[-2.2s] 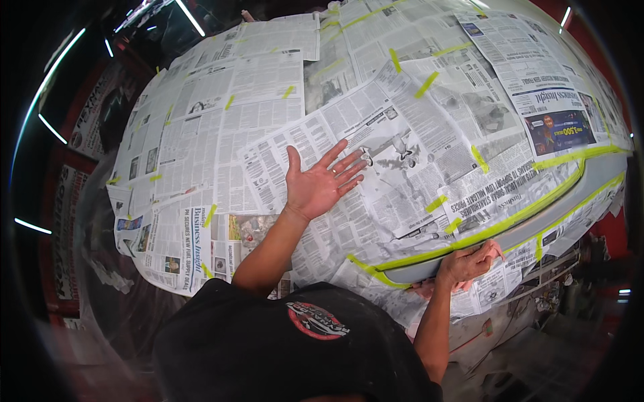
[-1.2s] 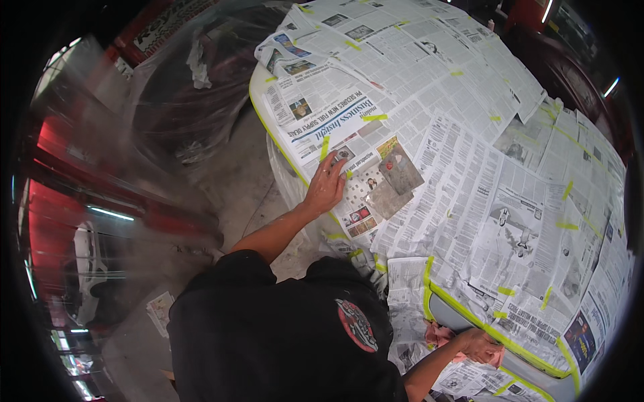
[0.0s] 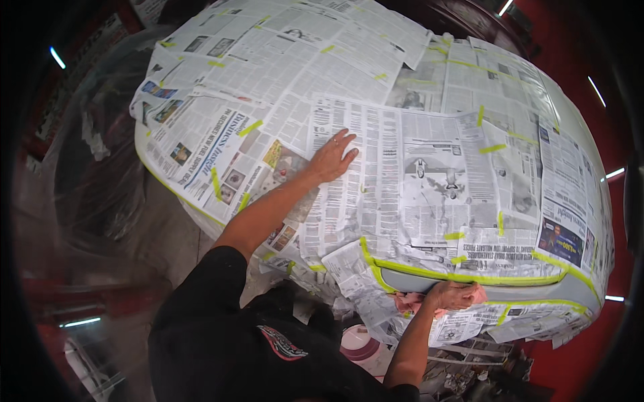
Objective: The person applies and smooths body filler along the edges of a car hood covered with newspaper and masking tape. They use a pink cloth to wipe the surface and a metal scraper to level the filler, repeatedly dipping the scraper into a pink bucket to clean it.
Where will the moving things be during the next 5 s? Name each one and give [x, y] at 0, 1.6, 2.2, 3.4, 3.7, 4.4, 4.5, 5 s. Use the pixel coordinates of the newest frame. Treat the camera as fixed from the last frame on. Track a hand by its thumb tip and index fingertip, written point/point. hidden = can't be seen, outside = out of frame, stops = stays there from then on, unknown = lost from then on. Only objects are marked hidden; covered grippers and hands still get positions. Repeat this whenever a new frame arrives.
pink cloth: [440, 305] [471, 305] [473, 300] [471, 305] [472, 305] [469, 304] [469, 305] [467, 310]
left hand: [356, 152]/[353, 137] [467, 131]/[459, 112] [474, 153]/[471, 131] stops
right hand: [469, 282]/[476, 282] [454, 298]/[467, 297] [455, 290]/[467, 288] [449, 298]/[463, 297] [450, 299]/[464, 298] [450, 298]/[463, 295] [450, 299]/[463, 295] [446, 305]/[461, 301]

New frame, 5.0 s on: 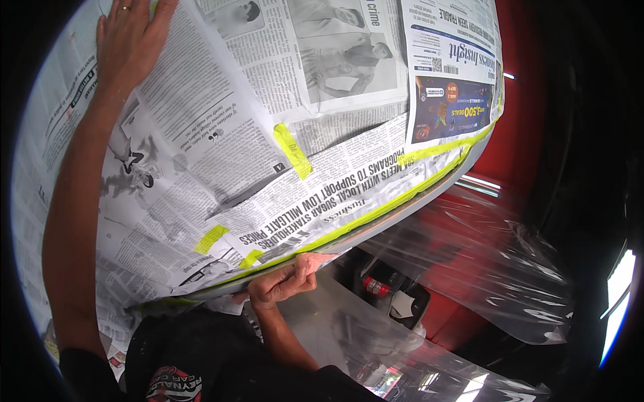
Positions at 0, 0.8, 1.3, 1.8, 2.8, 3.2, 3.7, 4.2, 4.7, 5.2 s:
pink cloth: [320, 260] [317, 256] [313, 255] [307, 252] [306, 272] [362, 235] [388, 223] [323, 269] [320, 266] [348, 267]
right hand: [287, 270]/[303, 258] [286, 266]/[299, 252] [282, 263]/[295, 252] [278, 262]/[292, 248] [379, 211]/[388, 215] [444, 172]/[434, 186] [448, 169]/[445, 183] [379, 211]/[373, 221] [385, 219]/[390, 217] [390, 227]/[391, 220]

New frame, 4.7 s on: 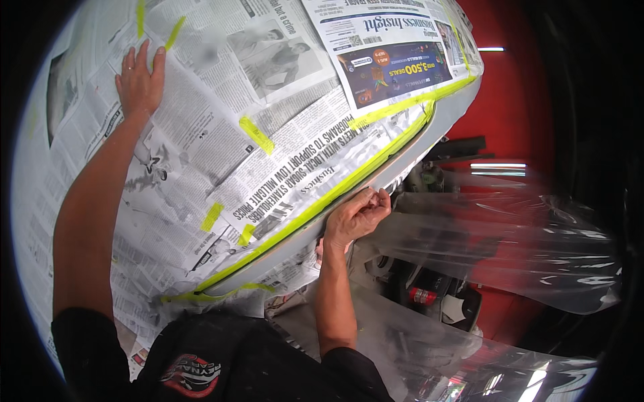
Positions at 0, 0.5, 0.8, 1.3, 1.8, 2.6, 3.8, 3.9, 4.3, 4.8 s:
pink cloth: [320, 248] [348, 248] [346, 249] [321, 250] [340, 232] [363, 211] [364, 219] [365, 218] [364, 213] [345, 233]
right hand: [371, 193]/[378, 193] [379, 201]/[382, 197] [382, 201]/[383, 197] [369, 184]/[379, 189] [391, 160]/[388, 175] [424, 131]/[417, 146] [360, 154]/[364, 167] [361, 152]/[365, 165] [362, 150]/[365, 160] [380, 165]/[370, 175]

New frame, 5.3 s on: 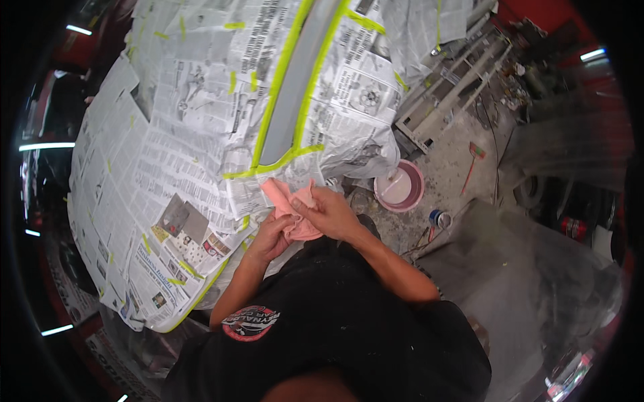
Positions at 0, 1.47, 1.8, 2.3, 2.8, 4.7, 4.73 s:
pink cloth: [294, 209] [311, 249] [312, 246] [313, 247] [313, 249] [401, 201] [399, 201]
dark sandpaper piece: hidden [388, 200] [395, 199] [389, 203] [383, 207] [415, 208] [413, 209]
left hand: [289, 211]/[301, 197] [311, 255]/[311, 244] [313, 252]/[312, 243] [314, 250]/[314, 242] [314, 254]/[313, 245] [408, 206]/[408, 204] [406, 205]/[406, 204]
right hand: [298, 207]/[308, 205] [388, 195]/[390, 198] [394, 197]/[394, 201] [391, 211]/[400, 198] [384, 210]/[384, 210] [426, 211]/[417, 201] [425, 210]/[416, 198]

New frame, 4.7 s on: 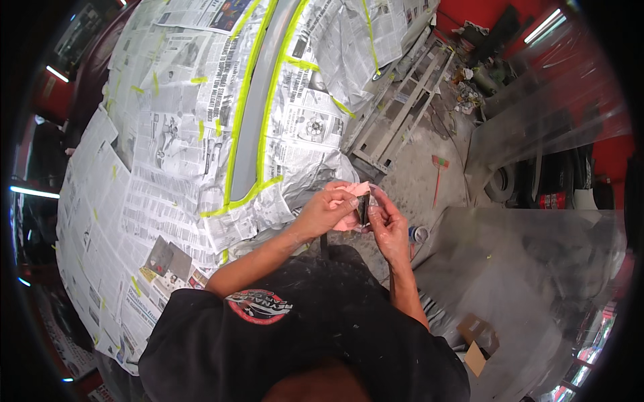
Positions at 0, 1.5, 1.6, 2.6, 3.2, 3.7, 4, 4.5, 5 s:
pink cloth: [349, 204] [316, 211] [313, 209] [328, 216] [336, 209] [167, 111] [191, 45] [215, 28] [207, 27]
dark sandpaper piece: [363, 208] [336, 225] [335, 222] [339, 238] [340, 239] [319, 175] [307, 140] [291, 91] [317, 72]
left hand: [355, 205]/[357, 206] [332, 233]/[333, 217] [335, 234]/[337, 218] [335, 237]/[338, 230] [343, 226]/[349, 217] [183, 111]/[177, 107] [188, 48]/[185, 46] [204, 30]/[205, 26] [206, 23]/[205, 22]
right hand: [374, 206]/[365, 200] [355, 219]/[353, 212] [354, 222]/[353, 216] [356, 231]/[345, 233] [343, 226]/[337, 212] [419, 243]/[422, 247] [346, 195]/[347, 196] [284, 86]/[287, 93] [317, 52]/[320, 55]

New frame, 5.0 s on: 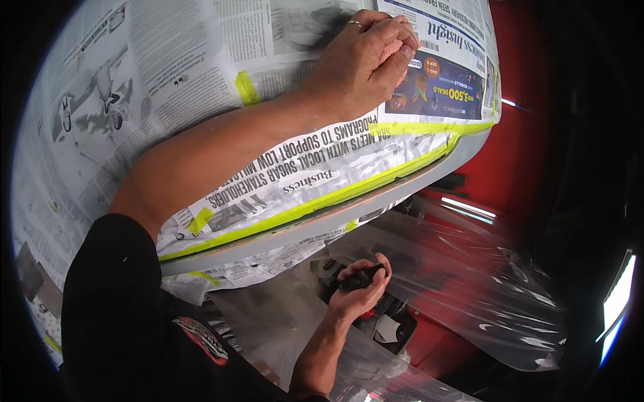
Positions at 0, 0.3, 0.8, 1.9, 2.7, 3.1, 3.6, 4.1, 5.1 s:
pink cloth: [395, 52] [392, 45] [404, 55] [410, 55] [411, 52] [410, 49] [406, 45] [408, 46] [412, 46]
dark sandpaper piece: [360, 278] [406, 250] [416, 211] [401, 207] [395, 208] [379, 219] [418, 194] [403, 205] [437, 195]
left hand: [410, 56]/[409, 45] [401, 59]/[404, 44] [414, 73]/[419, 57] [413, 78]/[423, 64] [413, 82]/[421, 66] [417, 74]/[421, 67] [407, 79]/[420, 62] [410, 80]/[421, 63] [414, 77]/[417, 68]
right hand: [383, 267]/[377, 259] [399, 248]/[403, 239] [414, 187]/[416, 192] [408, 183]/[407, 188] [406, 184]/[403, 188] [395, 194]/[392, 200] [431, 172]/[428, 178] [416, 179]/[414, 185] [442, 167]/[442, 173]

